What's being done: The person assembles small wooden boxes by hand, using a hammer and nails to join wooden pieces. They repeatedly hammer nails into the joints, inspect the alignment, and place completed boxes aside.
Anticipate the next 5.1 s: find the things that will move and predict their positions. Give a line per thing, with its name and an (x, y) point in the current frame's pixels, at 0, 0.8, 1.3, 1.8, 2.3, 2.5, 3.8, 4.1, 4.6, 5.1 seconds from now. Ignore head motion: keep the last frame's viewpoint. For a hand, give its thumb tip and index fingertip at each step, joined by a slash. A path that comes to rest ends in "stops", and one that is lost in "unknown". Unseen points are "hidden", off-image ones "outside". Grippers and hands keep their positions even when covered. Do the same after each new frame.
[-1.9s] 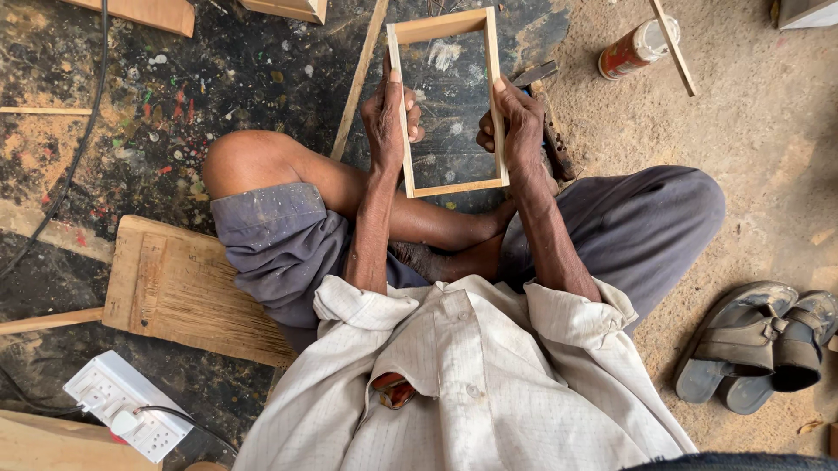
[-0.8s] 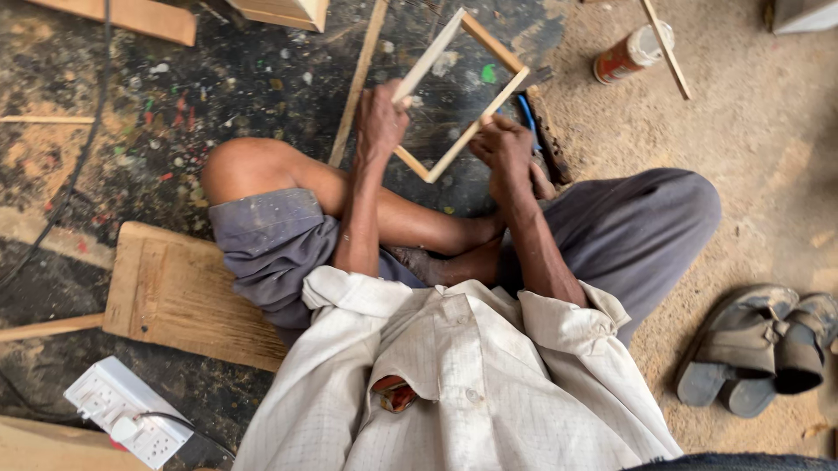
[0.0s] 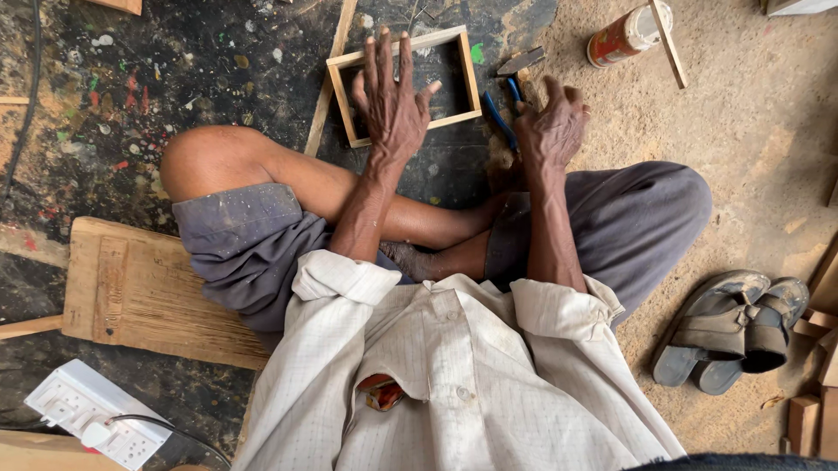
small rectangular wooden frame: (405, 86) (408, 84) (409, 83) (413, 81) (421, 55) (427, 73) (421, 82) stops
hammer with wooden handle: (529, 94) (502, 56) (504, 80) (526, 76) (520, 74) (525, 71) (537, 119) (539, 118) (537, 115) (545, 118)
left hand: (433, 78)/(401, 30) (431, 86)/(413, 39) (429, 85)/(410, 37) (380, 52)/(379, 34) (380, 50)/(388, 36) (382, 77)/(393, 49) (411, 17)/outside (402, 10)/outside outside outside
right hand: (524, 108)/(543, 85) (509, 60)/(505, 44) (504, 65)/(497, 77) (516, 71)/(517, 69) (509, 72)/(515, 61) (510, 66)/(516, 51) (520, 119)/(541, 101) (522, 116)/(539, 98) (521, 116)/(538, 94) (522, 114)/(543, 77)

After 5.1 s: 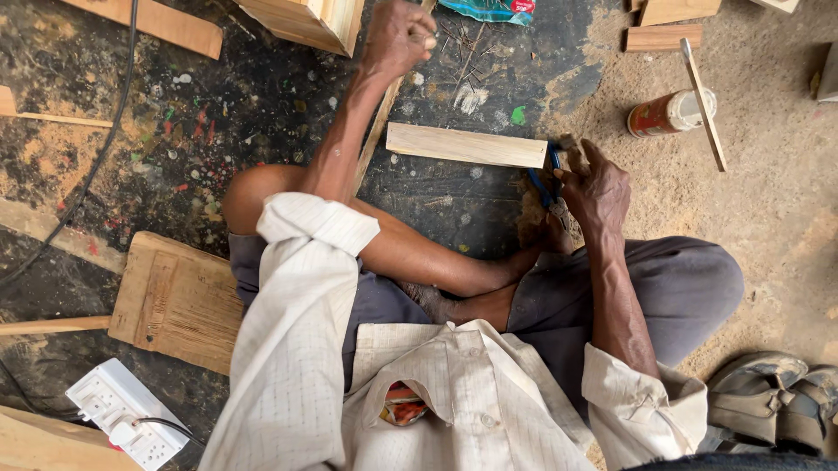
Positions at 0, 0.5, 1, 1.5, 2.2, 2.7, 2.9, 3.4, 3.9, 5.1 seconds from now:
small rectangular wooden frame: (466, 145) (466, 145) (455, 143) (467, 119) (464, 116) (461, 114) stops
hammer with wooden handle: (581, 177) (594, 176) (601, 184) (601, 184) (602, 185) (604, 184) (613, 177) (626, 194) (617, 172) (601, 173)
left hand: (431, 29)/(435, 17) (371, 101)/(377, 97) (362, 129)/(372, 114) (378, 114)/(377, 105) (370, 83)/(377, 76) (550, 98)/(561, 96) (540, 103)/(552, 87) (532, 108)/(545, 87) stops
right hand: (559, 170)/(583, 137) (567, 142)/(576, 115) (536, 132)/(511, 141) (519, 135)/(543, 92) (548, 146)/(563, 111) (583, 151)/(591, 134) (605, 152)/(613, 129) (594, 204)/(636, 186) (597, 178)/(628, 150) (595, 181)/(612, 159)

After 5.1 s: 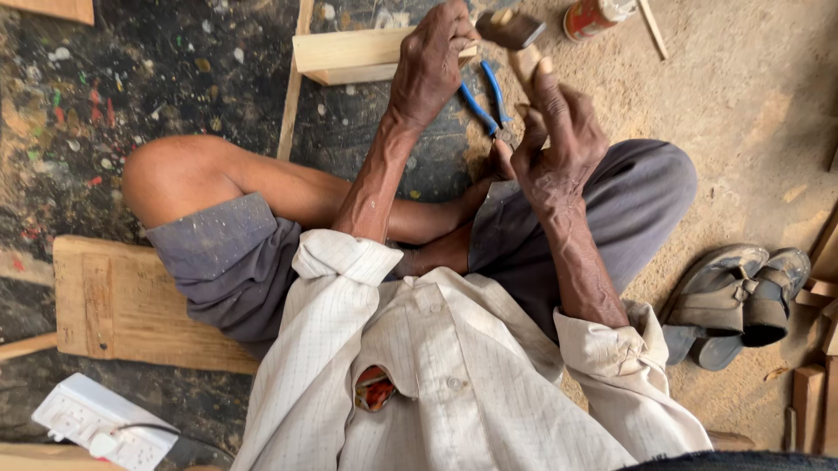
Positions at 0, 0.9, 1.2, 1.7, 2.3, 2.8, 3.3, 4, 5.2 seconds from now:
hammer with wooden handle: (532, 81) (530, 75) (532, 73) (530, 68) (529, 71) (516, 66) (532, 63) (534, 71) (506, 66)
left hand: (462, 32)/(469, 1) (466, 31)/outside (467, 30)/outside (462, 28)/outside (464, 30)/outside (470, 58)/(466, 18) (462, 51)/(465, 17) (471, 53)/(469, 15) (457, 51)/(457, 12)
right hand: (537, 100)/(548, 69) (526, 94)/(540, 64) (530, 89)/(542, 59) (539, 93)/(541, 62) (534, 99)/(540, 58) (529, 99)/(528, 65) (529, 91)/(544, 59) (537, 92)/(540, 61) (512, 104)/(511, 62)

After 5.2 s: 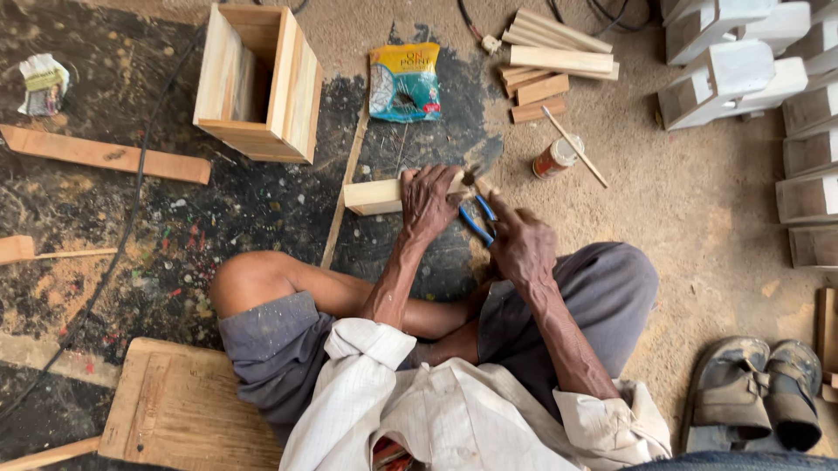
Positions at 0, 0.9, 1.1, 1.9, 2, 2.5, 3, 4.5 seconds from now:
hammer with wooden handle: (494, 203) (493, 195) (493, 199) (508, 218) (509, 216) (508, 220) (514, 227) (504, 226)
left hand: (458, 195)/(455, 170) (461, 193)/(456, 166) (466, 193)/(456, 169) (370, 192)/(369, 184) (361, 192)/(361, 184) (414, 174)/(430, 167) (378, 148)/(390, 147) (446, 173)/(453, 169)
right hand: (503, 229)/(498, 200) (495, 228)/(495, 199) (497, 225)/(497, 197) (506, 225)/(515, 205) (505, 226)/(516, 204) (504, 226)/(513, 206) (506, 231)/(517, 213) (498, 227)/(511, 213)

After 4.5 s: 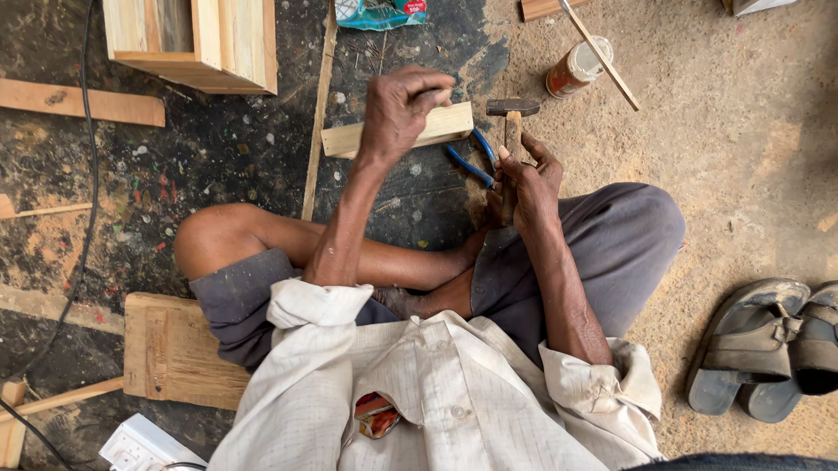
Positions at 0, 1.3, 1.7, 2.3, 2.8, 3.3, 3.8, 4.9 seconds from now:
hammer with wooden handle: (512, 150) (528, 130) (519, 126) (524, 125) (518, 126) (533, 125) (530, 118) (519, 116)
left hand: (440, 90)/(447, 85) (472, 105)/(464, 79) (469, 103)/(464, 78) (479, 115)/(465, 81) (485, 125)/(472, 95) stops
right hand: (504, 154)/(522, 133) (527, 153)/(541, 127) (529, 162)/(527, 124) (526, 151)/(538, 117) (529, 153)/(531, 121) (533, 147)/(541, 124) (533, 149)/(542, 118) (531, 152)/(524, 124)

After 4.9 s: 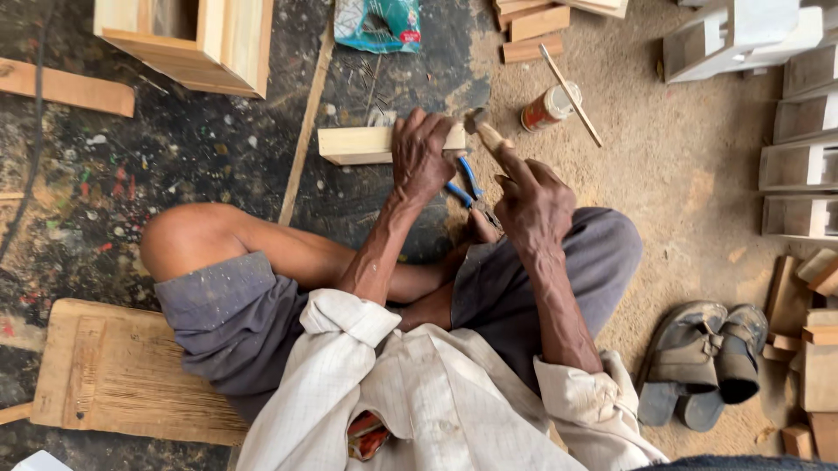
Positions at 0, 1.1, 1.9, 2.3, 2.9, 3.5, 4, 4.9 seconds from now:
left hand: (456, 152)/(450, 125) (446, 150)/(448, 121) (450, 149)/(442, 105) (448, 149)/(442, 105) (440, 147)/(444, 105) stops

